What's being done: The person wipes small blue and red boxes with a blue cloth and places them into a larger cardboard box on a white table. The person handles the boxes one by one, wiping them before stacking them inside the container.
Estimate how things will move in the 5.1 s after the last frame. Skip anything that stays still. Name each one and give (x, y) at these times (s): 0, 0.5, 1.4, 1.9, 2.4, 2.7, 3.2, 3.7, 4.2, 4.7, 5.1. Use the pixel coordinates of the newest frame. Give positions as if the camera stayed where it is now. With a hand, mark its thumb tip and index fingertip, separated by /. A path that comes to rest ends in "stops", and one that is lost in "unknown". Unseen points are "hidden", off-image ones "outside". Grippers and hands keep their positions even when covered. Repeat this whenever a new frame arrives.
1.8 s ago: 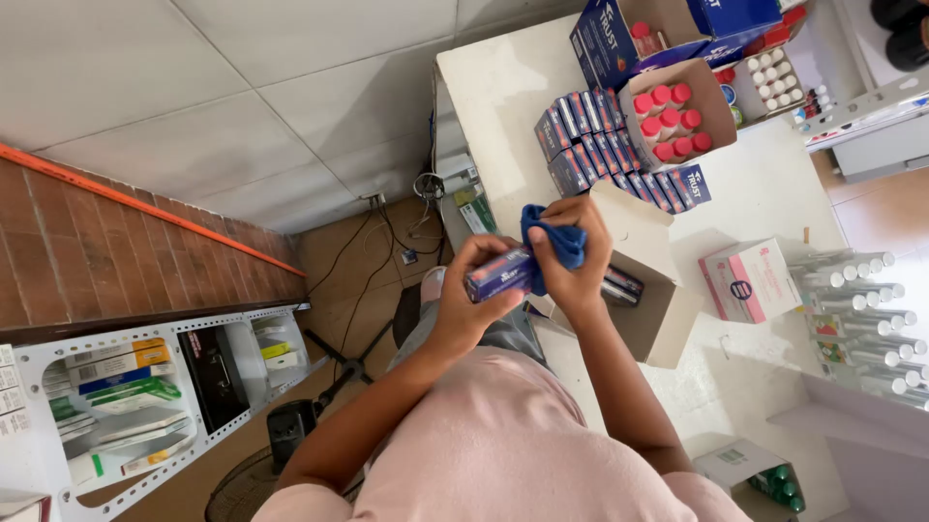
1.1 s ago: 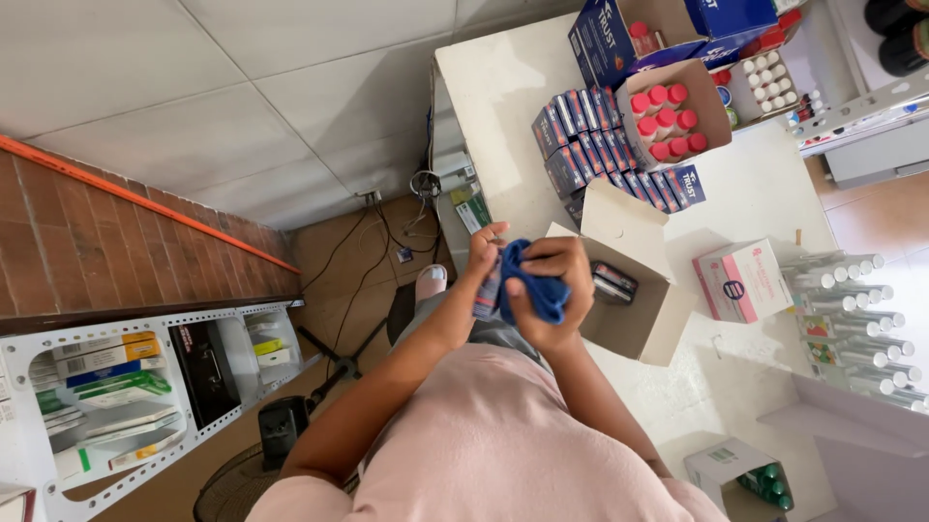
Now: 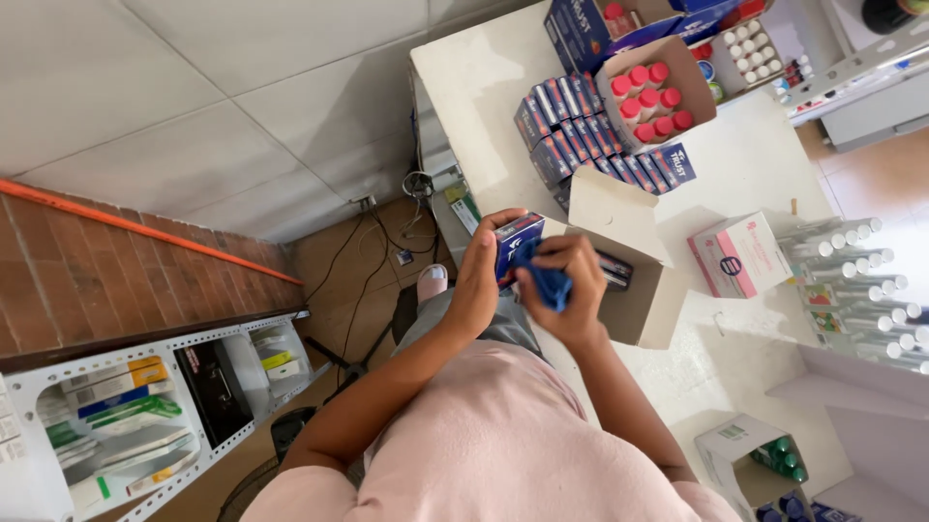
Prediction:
blue cloth: (549, 283) (561, 277) (698, 326) (683, 323) (686, 329) (676, 323) (688, 333) (715, 373) (643, 389) (638, 395) (636, 398)
small blue and red Trust box: (517, 245) (525, 248) (605, 298) (595, 286) (588, 299) (588, 299) (590, 301) (601, 300) stops
left hand: (485, 230)/(522, 217) (508, 238)/(526, 224) (586, 295)/(605, 285) (590, 295)/(594, 286) (580, 285)/(573, 281) (562, 335)/(562, 340) (582, 325)/(567, 321) (564, 263)/(540, 199) (549, 245)/(553, 204) (580, 250)/(592, 217) (643, 243)/(661, 212)
right hand: (521, 268)/(541, 262) (536, 270)/(559, 263) (708, 305)/(721, 315) (687, 300)/(703, 309) (691, 306)/(703, 313) (677, 304)/(692, 309) (704, 314)/(710, 318) (760, 371)/(745, 360) (674, 379)/(664, 377) (654, 378)/(644, 380) (664, 392)/(653, 394)

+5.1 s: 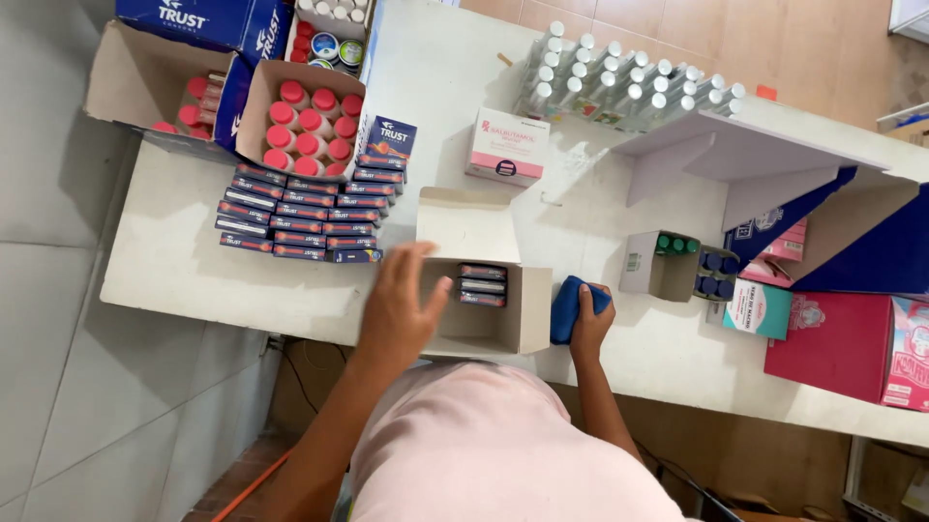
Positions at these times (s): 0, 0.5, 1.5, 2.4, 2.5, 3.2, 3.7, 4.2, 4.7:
blue cloth: (573, 307) (572, 311) (578, 298) (570, 303) (571, 304) (597, 301) (516, 298) (534, 303) (525, 320)
small blue and red Trust box: (356, 257) (356, 257) (344, 261) (315, 281) (352, 273) (458, 305) (475, 314) (485, 331) (482, 341)
left hand: (445, 281)/(431, 247) (476, 345)/(470, 339) (344, 266)/(339, 246) (324, 294)/(301, 282) (340, 285)/(337, 264) (475, 338)/(479, 273) (485, 326)/(492, 269) (488, 345)/(496, 289) (486, 353)/(496, 301)
right hand: (586, 286)/(583, 290) (582, 289)/(580, 292) (577, 279)/(576, 285) (577, 286)/(575, 291) (577, 285)/(575, 290) (624, 288)/(622, 280) (476, 310)/(502, 283) (497, 307)/(516, 294) (496, 312)/(520, 301)

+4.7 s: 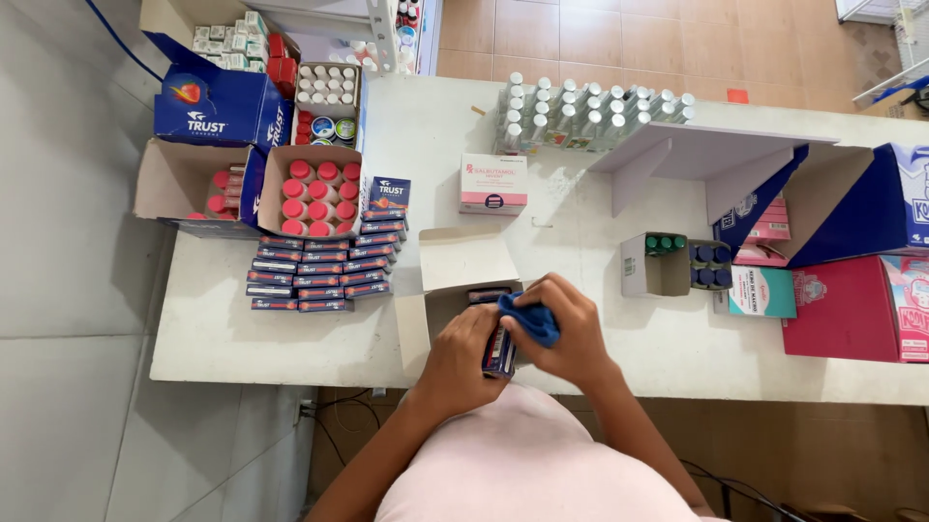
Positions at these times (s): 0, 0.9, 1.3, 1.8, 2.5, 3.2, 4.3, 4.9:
blue cloth: (531, 319) (531, 348) (516, 354) (535, 324) (540, 302) (512, 305) (551, 330) (541, 345)
small blue and red Trust box: (499, 348) (497, 344) (494, 324) (503, 323) (515, 318) (467, 296) (516, 298) (502, 313)
left hand: (507, 360)/(504, 310) (502, 360)/(507, 308) (505, 345)/(493, 292) (506, 321)/(493, 280) (504, 327)/(511, 281) (478, 297)/(478, 267) outside/(284, 371) unknown
right hand: (505, 318)/(523, 303) (501, 360)/(520, 341) (484, 366)/(507, 342) (513, 305)/(527, 290) (530, 265)/(546, 250) (491, 299)/(512, 275) (527, 309)/(524, 288) (516, 320)/(515, 300)

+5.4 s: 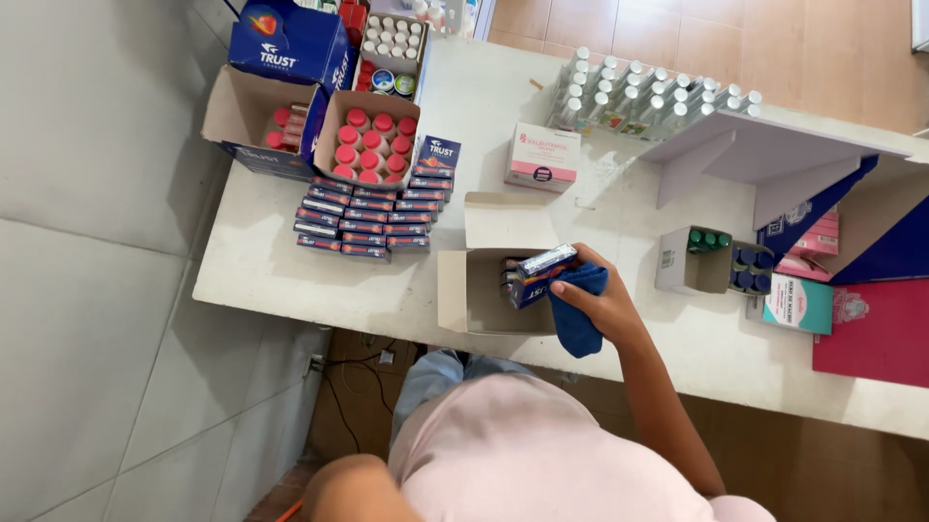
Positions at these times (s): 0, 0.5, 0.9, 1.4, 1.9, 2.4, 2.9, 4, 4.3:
blue cloth: (578, 309) (538, 332) (503, 314) (548, 285) (567, 288) (540, 282) (554, 266) (568, 251) (532, 289)
small blue and red Trust box: (541, 276) (501, 298) (510, 295) (523, 292) (531, 286) (503, 261) (512, 260) (531, 280) (495, 250)
left hand: outside/(332, 434) (484, 313)/(487, 247) (522, 308)/(500, 259) (539, 311)/(531, 251) (567, 331)/(539, 251) (507, 297)/(512, 227) (486, 265)/(517, 225) (564, 304)/(522, 245) (518, 268)/(497, 222)
right hand: (553, 286)/(554, 268) (508, 313)/(512, 281) (474, 357)/(486, 289) (524, 284)/(550, 270) (539, 278)/(565, 263) (511, 276)/(535, 254) (521, 266)/(543, 253) (539, 238)/(560, 227) (514, 271)/(530, 262)

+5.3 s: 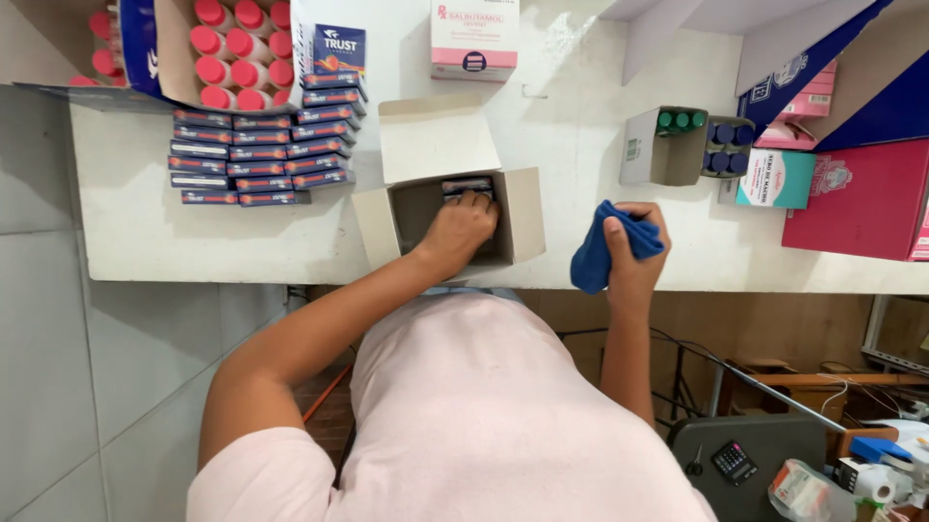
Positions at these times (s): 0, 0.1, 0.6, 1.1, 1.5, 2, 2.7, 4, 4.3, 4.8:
blue cloth: (610, 246) (602, 256) (603, 253) (570, 199) (571, 193) (570, 203) (579, 199) (583, 208) (578, 213) (612, 211)
small blue and red Trust box: (470, 206) (470, 208) (470, 218) (470, 231) stops
small blue and red Trust box: (322, 180) (322, 180) (322, 180) (330, 161) (344, 178) (318, 182) (398, 196) hidden hidden (475, 211)
left hand: (472, 226)/(482, 216) (478, 211)/(482, 198) (497, 229)/(474, 202) (323, 194)/(320, 173) (333, 200)/(328, 179) (310, 200)/(289, 178) (394, 215)/(369, 184) (436, 232)/(424, 204) (451, 248)/(426, 191) (488, 259)/(453, 168)
right hand: (608, 218)/(616, 215) (599, 227)/(608, 224) (599, 225)/(607, 221) (548, 189)/(570, 179) (556, 180)/(571, 176) (556, 186)/(573, 188) (570, 172)/(583, 179) (589, 174)/(585, 168) (582, 180)/(579, 174) (624, 182)/(627, 170)

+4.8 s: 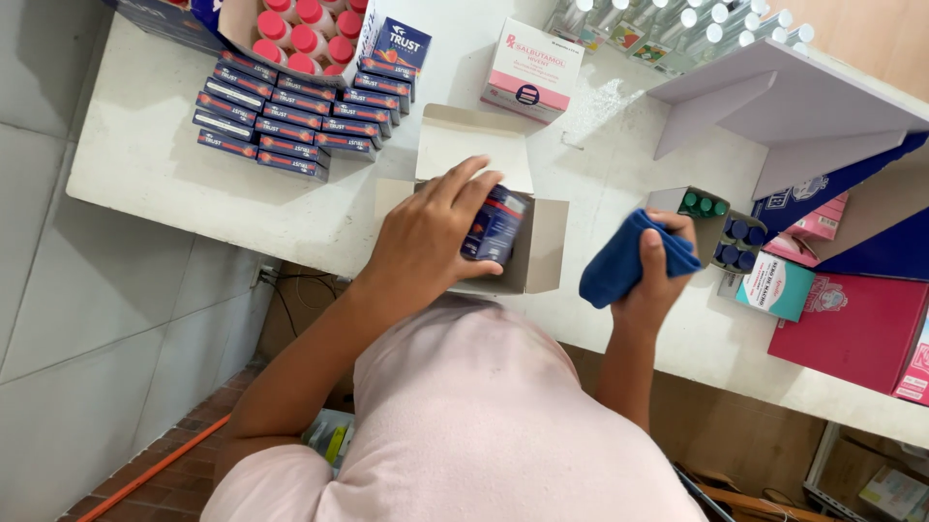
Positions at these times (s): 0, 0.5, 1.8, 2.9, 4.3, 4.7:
blue cloth: (630, 260) (551, 299) (615, 273) (547, 279) (542, 283) (559, 280)
small blue and red Trust box: (493, 226) (508, 238) (461, 232) (539, 228) (496, 225) (500, 276)
left hand: (499, 272)/(494, 170) (496, 300)/(533, 192) (458, 265)/(452, 202) (539, 287)/(537, 202) (477, 196)/(500, 191) (526, 326)/(506, 231)
right hand: (650, 233)/(653, 224) (508, 292)/(538, 269) (606, 248)/(623, 241) (513, 260)/(541, 251) (511, 273)/(545, 253) (530, 275)/(550, 250)

